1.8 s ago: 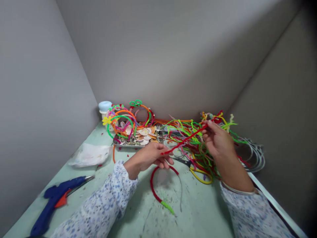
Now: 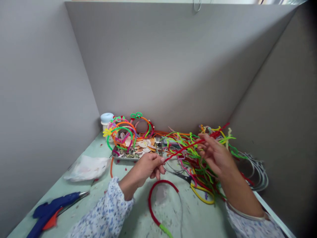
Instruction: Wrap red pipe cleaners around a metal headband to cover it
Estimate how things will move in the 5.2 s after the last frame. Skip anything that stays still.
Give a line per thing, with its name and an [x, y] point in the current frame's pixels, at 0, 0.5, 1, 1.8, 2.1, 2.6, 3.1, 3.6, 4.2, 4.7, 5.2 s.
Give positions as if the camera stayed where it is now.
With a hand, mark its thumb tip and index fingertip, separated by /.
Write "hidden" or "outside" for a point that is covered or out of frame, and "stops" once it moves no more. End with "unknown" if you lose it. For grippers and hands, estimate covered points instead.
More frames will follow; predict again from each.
long red pipe cleaner: [196, 143] [194, 141] [196, 141] [193, 142] [212, 163] [230, 175] [222, 173] [213, 171] [205, 160] [198, 154] [205, 153]
metal headband partly wrapped in red and green: [151, 192] [151, 192] [151, 192] [151, 192] [151, 192] [150, 198] [149, 201] stops
left hand: [166, 158]/[163, 167] [163, 153]/[164, 164] [167, 158]/[165, 164] [169, 159]/[167, 167] [171, 167]/[170, 171] [173, 188]/[174, 187] [172, 183]/[175, 183] [175, 186]/[176, 187] [176, 186]/[178, 189] [177, 187]/[174, 192] [177, 187]/[172, 192]
right hand: [203, 136]/[200, 137] [169, 155]/[169, 158] [171, 153]/[170, 157] [169, 160]/[168, 163] [178, 167]/[176, 172] [182, 181]/[181, 182] [180, 184]/[178, 184] [179, 185]/[178, 187] [178, 184]/[182, 193] [178, 185]/[181, 193] [177, 185]/[180, 190]

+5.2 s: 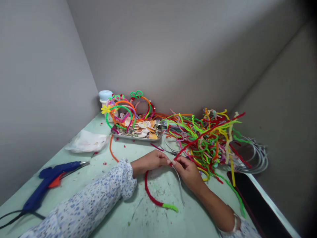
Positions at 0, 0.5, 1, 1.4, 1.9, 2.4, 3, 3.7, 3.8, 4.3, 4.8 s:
long red pipe cleaner: [206, 133] [203, 129] [180, 127] [180, 126] [180, 128] [194, 125] [190, 127] [193, 127] [194, 127] [201, 126] [189, 165]
right hand: [173, 161]/[175, 166] [173, 160]/[174, 165] [174, 160]/[173, 158] [173, 162]/[171, 158] [174, 158]/[172, 157] [173, 158]/[173, 161] [173, 159]/[172, 161] [173, 158]/[173, 162] [173, 159]/[173, 163] [173, 159]/[172, 161] [172, 161]/[170, 162]

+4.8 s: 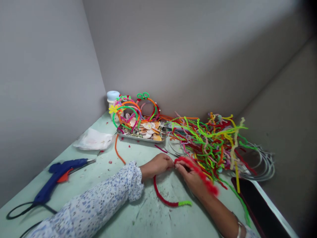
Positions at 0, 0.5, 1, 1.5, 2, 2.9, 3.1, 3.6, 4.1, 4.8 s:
long red pipe cleaner: [194, 169] [177, 199] [162, 200] [165, 198] [168, 199] [171, 196] [171, 197] [187, 188] [192, 191] [195, 194]
metal headband partly wrapped in red and green: [155, 178] [155, 176] [154, 176] [157, 173] [159, 174] [158, 172] [158, 173] [157, 177] [154, 181] [155, 184]
right hand: [177, 163]/[175, 165] [177, 165]/[175, 164] [175, 167]/[176, 166] [181, 160]/[179, 162] [171, 173]/[167, 176] [181, 163]/[181, 170] [183, 161]/[183, 167] [185, 158]/[187, 163] [186, 157]/[188, 165] [186, 159]/[186, 164]

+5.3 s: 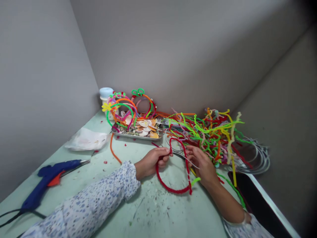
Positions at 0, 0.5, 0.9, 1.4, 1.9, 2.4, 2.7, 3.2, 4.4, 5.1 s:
long red pipe cleaner: [186, 160] [185, 159] [182, 158] [182, 157] [183, 165] [184, 143] [187, 141] [185, 151] [177, 138] [179, 139]
metal headband partly wrapped in red and green: [157, 167] [158, 165] [157, 164] [158, 163] [158, 169] [159, 174] [158, 172] [158, 171] [150, 169] [150, 170]
left hand: [171, 152]/[170, 155] [171, 152]/[169, 156] [170, 153]/[167, 155] [169, 150]/[167, 153] [170, 153]/[167, 155] [173, 160]/[171, 161] [171, 156]/[168, 158] [172, 158]/[170, 158] [167, 154]/[166, 155] [168, 154]/[167, 157]
right hand: [194, 148]/[188, 147] [194, 157]/[186, 156] [188, 156]/[186, 154] [189, 155]/[187, 154] [189, 153]/[181, 154] [188, 155]/[183, 147] [186, 155]/[182, 152] [196, 148]/[188, 152] [172, 154]/[168, 151] [172, 155]/[168, 152]

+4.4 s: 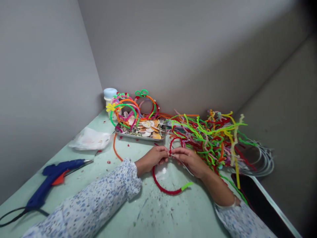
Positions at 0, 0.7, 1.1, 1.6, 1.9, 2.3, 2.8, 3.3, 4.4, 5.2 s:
long red pipe cleaner: [180, 139] [182, 141] [181, 140] [181, 140] [182, 141] [183, 145] [181, 142] [180, 146] [182, 153] [187, 159]
right hand: [175, 156]/[170, 152] [175, 156]/[171, 153] [176, 157]/[172, 154] [176, 158]/[173, 157] [176, 158]/[173, 158] [176, 158]/[173, 159] [175, 156]/[174, 155] [175, 157]/[174, 155] [175, 156]/[173, 152] [184, 152]/[183, 145]

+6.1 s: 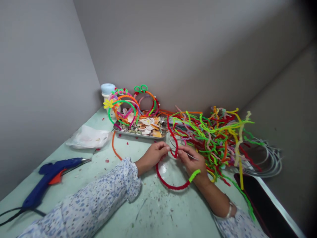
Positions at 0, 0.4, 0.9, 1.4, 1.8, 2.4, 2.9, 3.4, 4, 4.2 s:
long red pipe cleaner: [175, 140] [176, 140] [191, 154] [187, 157] [189, 161] [185, 164] [185, 170] [190, 177] [190, 181] [187, 181]
metal headband partly wrapped in red and green: [157, 166] [157, 166] [157, 171] stops
right hand: [179, 151]/[177, 148] [180, 151]/[177, 149] [180, 151]/[178, 149] [180, 153]/[178, 150] [180, 152]/[179, 150] [181, 152]/[178, 150] [181, 152]/[178, 150] [180, 153]/[177, 150] [173, 155]/[172, 148] [174, 154]/[171, 150]

